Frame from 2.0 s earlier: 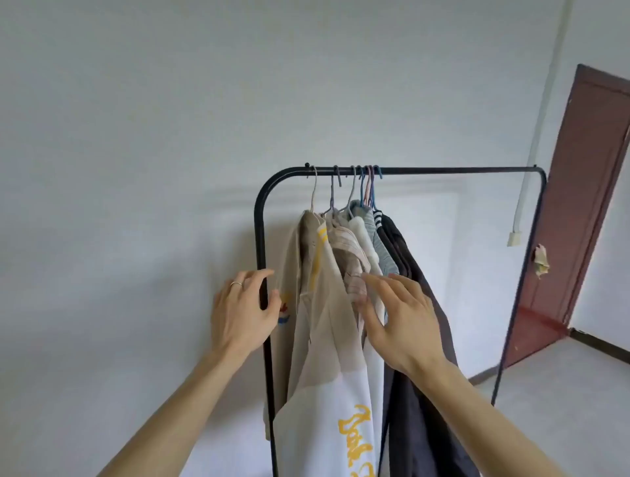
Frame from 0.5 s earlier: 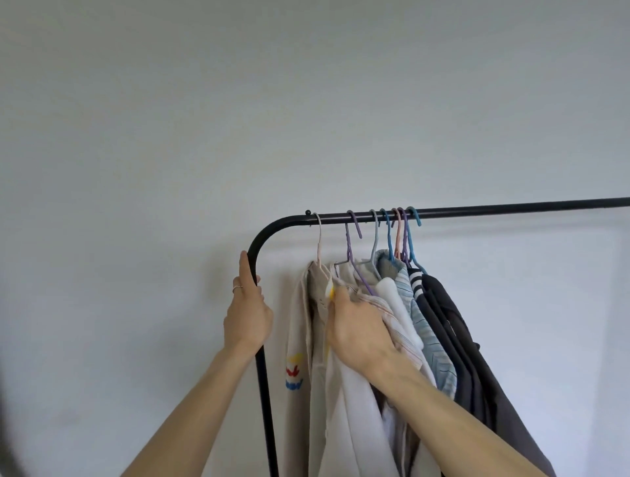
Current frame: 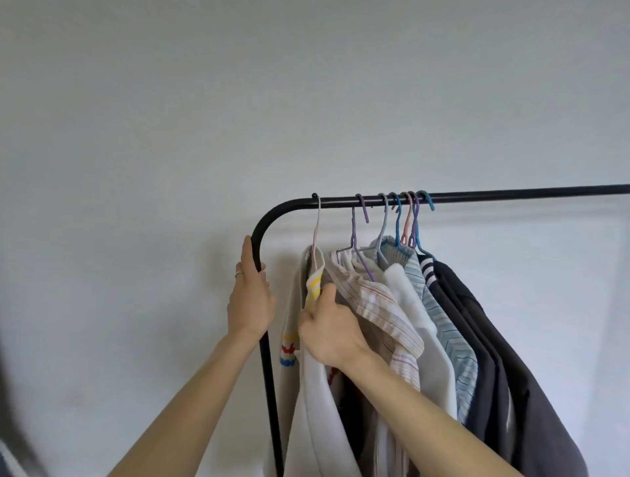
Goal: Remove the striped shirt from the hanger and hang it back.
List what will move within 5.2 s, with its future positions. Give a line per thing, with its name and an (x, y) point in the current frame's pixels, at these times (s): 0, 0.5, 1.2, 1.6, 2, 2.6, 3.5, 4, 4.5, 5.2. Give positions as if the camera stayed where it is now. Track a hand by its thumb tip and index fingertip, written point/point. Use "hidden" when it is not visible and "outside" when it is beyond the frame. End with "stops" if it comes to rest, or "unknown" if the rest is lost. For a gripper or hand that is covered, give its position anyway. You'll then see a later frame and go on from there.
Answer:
cream sweatshirt with yellow collar: (310, 384) (310, 392) (314, 396) (308, 402) (314, 384) (329, 394) (358, 399) (336, 391) (328, 384) outside
beige striped shirt on purple hanger: (389, 359) (389, 359) (389, 359) (389, 359) (379, 368) (398, 374) (477, 382) (440, 369) (394, 363) outside
white hoodie with bear print: (433, 364) (433, 364) (433, 364) (433, 364) (433, 364) (492, 447) (577, 463) (473, 406) stops
light blue striped shirt: (456, 349) (456, 349) (456, 349) (456, 349) (456, 349) (507, 346) (577, 341) (532, 339) stops
dark grey hooded jacket: (532, 393) (532, 393) (532, 393) (532, 393) (532, 393) (565, 385) outside outside stops
left hand: (259, 279)/(245, 239) (260, 278)/(249, 240) (259, 281)/(248, 239) (283, 263)/(262, 224) (330, 297)/(317, 250) (326, 293)/(323, 248) (337, 295)/(331, 249) (328, 292)/(323, 250) (324, 295)/(318, 251) (371, 358)/(379, 307)
right hand: (308, 307)/(316, 301) (321, 316)/(312, 300) (314, 320)/(314, 294) (320, 286)/(328, 265) (363, 291)/(374, 279) (438, 283)/(432, 282) (517, 282)/(507, 282) (458, 257)/(455, 248) (417, 271)/(426, 257) (509, 416)/(520, 437)

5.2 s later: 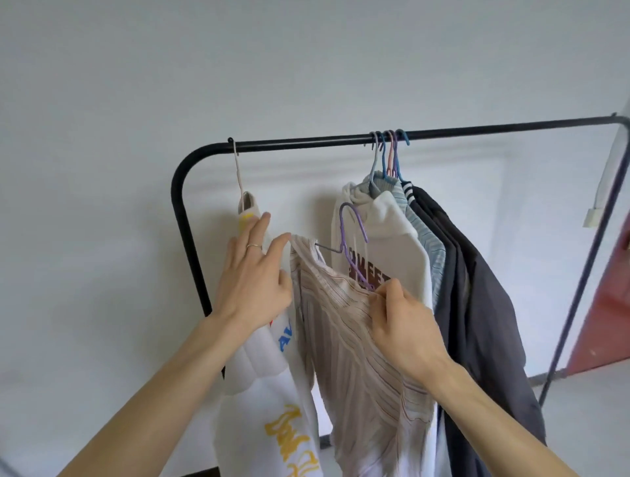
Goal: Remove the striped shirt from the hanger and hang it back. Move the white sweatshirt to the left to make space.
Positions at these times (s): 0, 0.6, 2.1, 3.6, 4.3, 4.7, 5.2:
cream sweatshirt with yellow collar: (266, 364) (266, 364) (266, 364) (261, 327) (255, 340) (254, 343) (264, 291)
beige striped shirt on purple hanger: (359, 369) outside outside (327, 302) (315, 311) (319, 317) (341, 310)
left hand: (279, 269)/(285, 230) outside outside (247, 272)/(240, 240) (251, 272)/(239, 228) (258, 270)/(238, 227) (336, 225)/(315, 185)
right hand: (376, 295)/(382, 307) outside outside (319, 207)/(317, 212) (315, 268)/(315, 262) (311, 269)/(318, 260) (400, 227)/(412, 208)

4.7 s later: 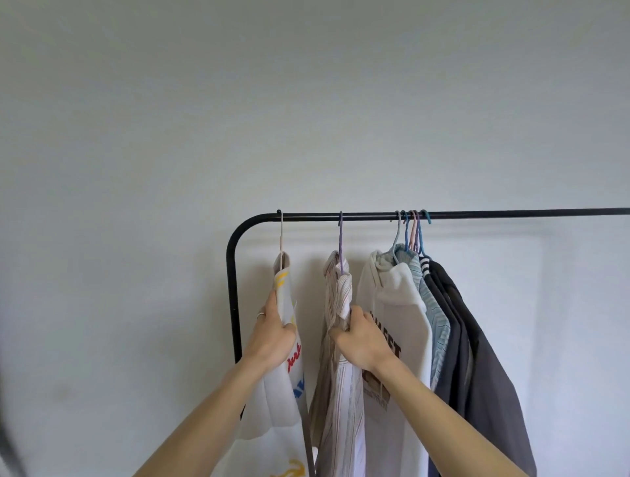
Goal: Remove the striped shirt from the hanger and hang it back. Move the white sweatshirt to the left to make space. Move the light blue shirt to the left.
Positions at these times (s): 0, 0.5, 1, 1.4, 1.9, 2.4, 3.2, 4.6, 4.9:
cream sweatshirt with yellow collar: (278, 388) (281, 346) stops
beige striped shirt on purple hanger: (338, 374) (355, 369) (346, 357) (347, 360) (363, 373) (368, 364) (346, 373) (347, 331) (347, 331)
white hoodie with bear print: (399, 359) (399, 359) (383, 355) (386, 362) (420, 368) (425, 356) (380, 367) (383, 351) (384, 360)
light blue striped shirt: (438, 329) (438, 329) (438, 329) (438, 329) (530, 376) (478, 311) (478, 311) (478, 311) (498, 320)
black jacket with striped collar: (451, 354) (451, 354) (451, 354) (451, 354) (540, 394) (430, 384) stops
black jacket with white sleeves: (468, 369) hidden hidden hidden (566, 342) (521, 332) stops
dark grey hooded jacket: (495, 384) (495, 384) (495, 384) (495, 384) (559, 368) (490, 373) stops
left hand: (289, 322)/(277, 283) (359, 289)/(344, 254) (346, 310)/(342, 273) (347, 310)/(345, 269) (357, 309)/(345, 270) (360, 307)/(353, 269) (349, 311)/(338, 267) (409, 290)/(387, 259) (403, 295)/(391, 273)
right hand: (335, 326)/(342, 319) (416, 297)/(428, 280) (403, 294)/(419, 303) (415, 289)/(417, 289) (463, 287)/(460, 287) (433, 273)/(430, 268) (406, 315)/(397, 302) (441, 290)/(447, 286) (463, 295)/(454, 287)

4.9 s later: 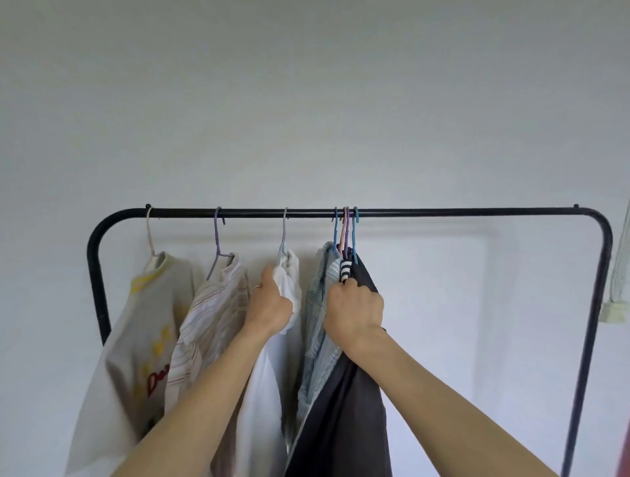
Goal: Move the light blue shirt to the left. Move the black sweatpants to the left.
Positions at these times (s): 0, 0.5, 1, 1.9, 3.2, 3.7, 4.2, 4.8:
white hoodie with bear print: (271, 374) (290, 379) (300, 375) (292, 371) (300, 376) (330, 334) stops
light blue striped shirt: (317, 344) (333, 369) (377, 367) (351, 366) (369, 376) (374, 363) (374, 355) (401, 353)
black jacket with striped collar: (330, 398) (330, 398) (441, 404) (405, 382) (405, 382) (405, 382) (407, 357) (444, 352)
black jacket with white sleeves: (278, 372) (278, 372) (488, 352) (440, 349) (440, 349) (440, 349) (440, 349) (509, 373)
dark grey hooded jacket: (366, 408) (366, 408) (512, 385) (491, 393) (491, 393) (491, 393) (491, 393) (546, 351)
left hand: (279, 304)/(277, 278) (290, 302)/(288, 277) (297, 300)/(291, 269) (292, 305)/(290, 277) (306, 299)/(288, 267) (373, 295)/(349, 265) (362, 304)/(352, 264) (365, 298)/(361, 258)
right hand: (343, 305)/(339, 295) (336, 294)/(334, 303) (415, 275)/(411, 290) (344, 297)/(350, 307) (353, 309)/(353, 311) (413, 297)/(420, 293) (399, 297)/(407, 294) (442, 285)/(439, 291)

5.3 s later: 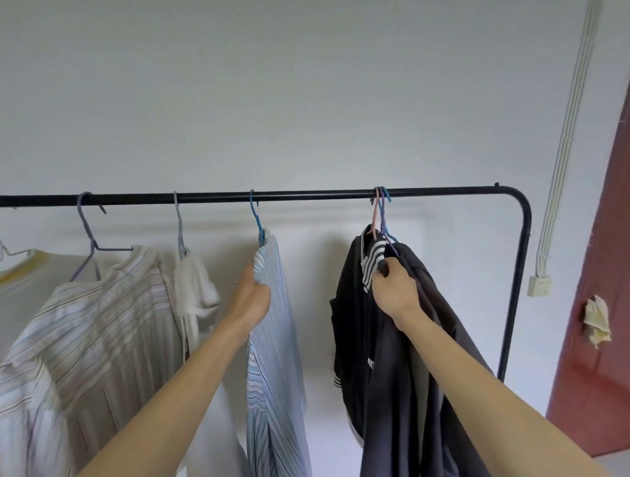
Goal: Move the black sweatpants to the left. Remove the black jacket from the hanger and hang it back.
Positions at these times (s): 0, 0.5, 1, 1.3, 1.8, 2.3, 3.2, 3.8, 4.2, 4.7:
light blue striped shirt: (274, 359) (260, 361) (243, 368) (250, 367) (272, 364) (260, 363) (256, 363) (259, 322) stops
black jacket with striped collar: (374, 354) (339, 355) (292, 369) (293, 367) (315, 363) (311, 363) (301, 363) (344, 348) (343, 343) (334, 335)
black jacket with white sleeves: (419, 379) (382, 348) (382, 348) (382, 348) (382, 348) (382, 348) (382, 348) (382, 348) (385, 343) (384, 332)
dark grey hooded jacket: (458, 344) (438, 370) (438, 370) (438, 370) (438, 370) (438, 370) (438, 370) (438, 370) (438, 370) (466, 341)
left hand: (257, 293)/(267, 263) (256, 291)/(261, 247) (248, 296)/(252, 248) (252, 297)/(256, 248) (257, 294)/(262, 249) (257, 297)/(259, 249) (268, 285)/(244, 245) (338, 285)/(329, 254) (328, 281)/(334, 247) (320, 284)/(335, 244)
right hand: (380, 269)/(375, 274) (337, 281)/(334, 283) (314, 306)/(309, 301) (318, 308)/(315, 303) (327, 307)/(325, 301) (326, 307)/(325, 296) (307, 297)/(318, 296) (410, 325)/(408, 298) (374, 290)/(373, 282) (393, 264)/(387, 271)

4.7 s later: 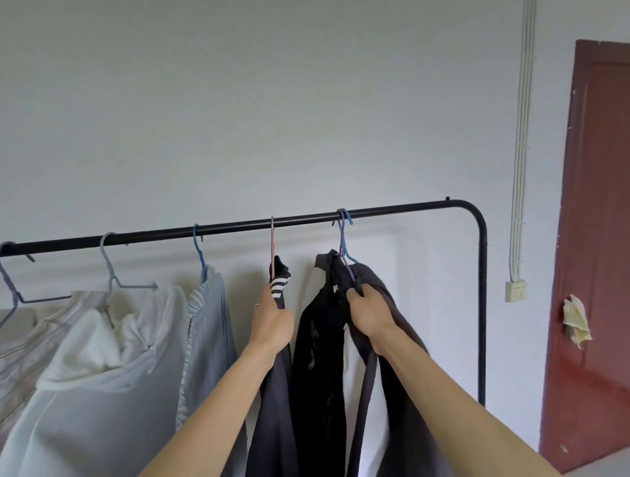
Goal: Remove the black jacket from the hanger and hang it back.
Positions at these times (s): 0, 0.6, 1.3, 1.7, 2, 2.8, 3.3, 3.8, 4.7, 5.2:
black jacket with striped collar: (276, 384) (315, 393) (297, 403) (282, 409) (293, 403) (307, 403) (284, 405) (293, 402) (296, 410) (296, 410)
black jacket with white sleeves: (340, 369) (410, 376) (360, 391) (342, 396) (351, 391) (374, 393) (345, 395) (352, 392) (361, 387) (356, 376)
dark grey hooded jacket: (408, 384) (498, 377) (484, 409) (484, 409) (484, 409) (484, 409) (484, 409) (484, 409) (484, 409) (475, 355)
left hand: (275, 319)/(290, 273) (292, 319)/(296, 274) (287, 320)/(293, 279) (280, 321)/(281, 282) (283, 319)/(285, 280) (288, 317)/(292, 279) (280, 320)/(285, 276) (283, 322)/(285, 278) (333, 278)/(305, 246) (362, 313)/(353, 299)
right hand: (352, 290)/(347, 298) (391, 285)/(387, 292) (347, 315)/(343, 312) (344, 329)/(344, 327) (348, 327)/(346, 325) (359, 331)/(356, 323) (352, 333)/(348, 326) (355, 333)/(350, 326) (400, 284)/(415, 265) (413, 286)/(417, 287)

